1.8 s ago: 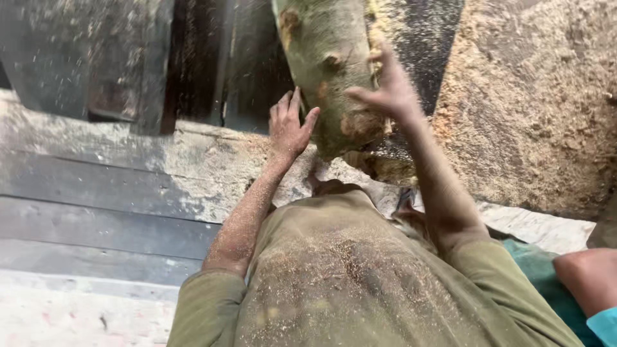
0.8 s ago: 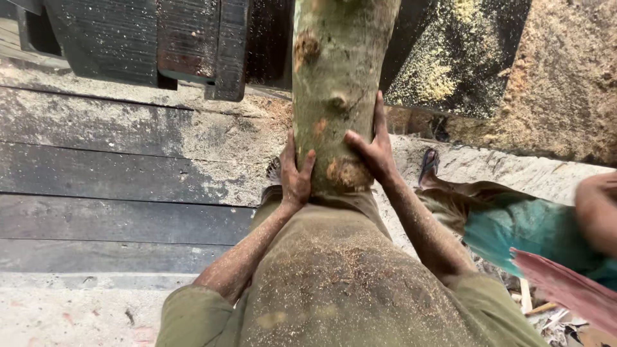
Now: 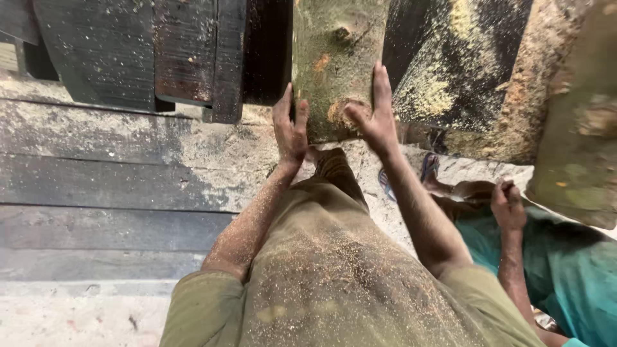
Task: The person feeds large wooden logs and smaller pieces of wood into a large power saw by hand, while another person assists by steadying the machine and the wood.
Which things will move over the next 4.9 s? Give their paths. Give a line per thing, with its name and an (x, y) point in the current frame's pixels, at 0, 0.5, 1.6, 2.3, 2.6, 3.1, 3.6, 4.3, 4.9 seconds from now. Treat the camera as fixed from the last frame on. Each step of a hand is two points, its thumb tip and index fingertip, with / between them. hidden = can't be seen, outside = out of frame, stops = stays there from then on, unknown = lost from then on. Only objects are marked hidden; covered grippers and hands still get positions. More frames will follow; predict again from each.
thick knotted log with green bark: (337, 67) (340, 68) (349, 34) (351, 18) (350, 11) outside outside outside outside
left hand: (305, 101)/(288, 83) (309, 89)/(293, 76) (315, 59)/(302, 33) (320, 19)/outside (269, 30)/(232, 3) (274, 37)/(236, 3) (271, 41)/(239, 4) (268, 38)/(234, 4) (263, 30)/outside
right hand: (354, 106)/(385, 63) (355, 88)/(380, 57) (387, 44)/(402, 17) (391, 3)/outside (394, 5)/outside outside outside outside outside

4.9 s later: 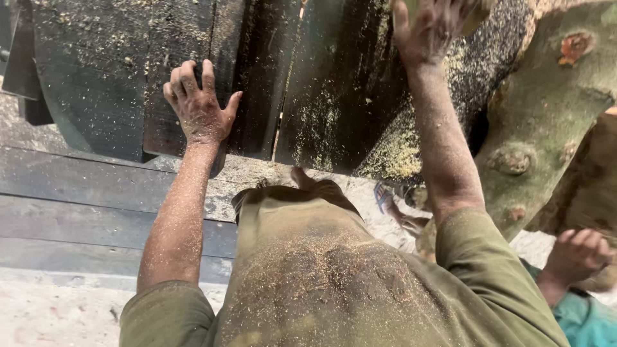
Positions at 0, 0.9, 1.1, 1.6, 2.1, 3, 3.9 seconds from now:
thick knotted log with green bark: (458, 13) (457, 122) (443, 120) stops
narrow bark-covered wood slab: hidden (417, 123) (381, 107) (331, 142) (315, 158) (308, 128) (322, 86)
left hand: (238, 91)/(205, 64) (409, 135)/(395, 101) (395, 105)/(382, 90) (324, 213)/(315, 171) (292, 205)/(296, 200) (297, 180)/(279, 162) (311, 126)/(301, 99)
right hand: (399, 2)/outside (387, 151)/(419, 147) (354, 161)/(384, 139) (348, 181)/(367, 164) (300, 204)/(324, 181) (301, 161)/(326, 134) (321, 108)/(348, 81)

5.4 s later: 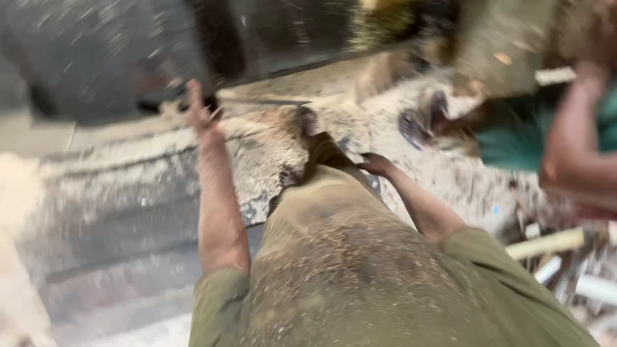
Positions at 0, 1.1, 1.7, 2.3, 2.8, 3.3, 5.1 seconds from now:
narrow bark-covered wood slab: hidden (256, 19) (240, 108) (225, 99) hidden hidden hidden
left hand: (192, 86)/(196, 87) (192, 158)/(218, 142) (260, 172)/(267, 168) (273, 193)/(271, 197) (268, 212)/(260, 220) (247, 159)/(253, 166) (278, 83)/(261, 75)
right hand: (352, 165)/(357, 151) (209, 53)/(211, 36) (252, 166)/(247, 122) (227, 120)/(230, 83) unknown

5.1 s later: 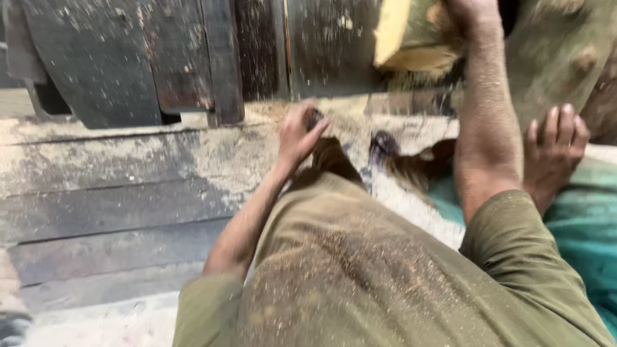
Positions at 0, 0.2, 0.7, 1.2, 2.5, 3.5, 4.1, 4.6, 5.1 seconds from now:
thick knotted log with green bark: hidden (395, 59) (352, 200) (280, 245) (233, 168) (238, 116) (257, 131) (261, 117) (254, 81)
left hand: (326, 126)/(311, 106) (344, 85)/(327, 75) (302, 179)/(323, 178) (255, 217)/(272, 204) (247, 165)/(231, 147) (232, 107)/(223, 95) (177, 111)/(160, 87) (175, 108)/(180, 99) (236, 97)/(228, 95)

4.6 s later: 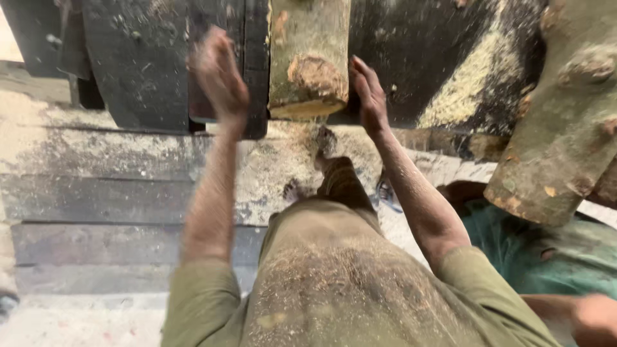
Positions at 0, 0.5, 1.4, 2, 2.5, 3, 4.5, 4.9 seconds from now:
thick knotted log with green bark: (309, 56) (318, 31) (315, 19) (310, 11) (308, 13) hidden hidden hidden
left hand: (222, 43)/(227, 40) (284, 43)/(275, 43) outside (283, 23)/outside (274, 5)/outside unknown
right hand: (352, 81)/(354, 61) (363, 50)/(357, 46) outside (348, 32)/(354, 14) (344, 54)/(357, 27) (370, 77)/(389, 58) (367, 74)/(383, 53) (350, 73)/(374, 43)

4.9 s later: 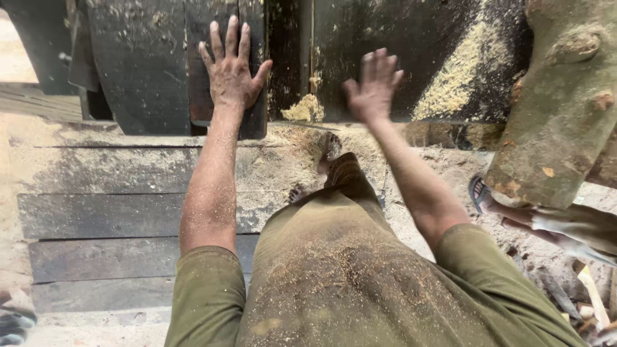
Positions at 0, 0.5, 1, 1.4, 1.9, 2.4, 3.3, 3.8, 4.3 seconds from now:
thick knotted log with green bark: hidden hidden hidden hidden hidden hidden (301, 122) (307, 118) (314, 95)
left hand: (271, 62)/(244, 26) (267, 54)/(240, 16) (265, 51)/(237, 12) (270, 50)/(243, 10) (272, 49)/(245, 9) (274, 50)/(246, 11) (280, 163)/(285, 166) (284, 153)/(290, 154) (288, 104)/(271, 117)
right hand: (346, 81)/(367, 52) (363, 91)/(369, 61) outside (329, 119)/(313, 91) (427, 37)/(442, 8) unknown

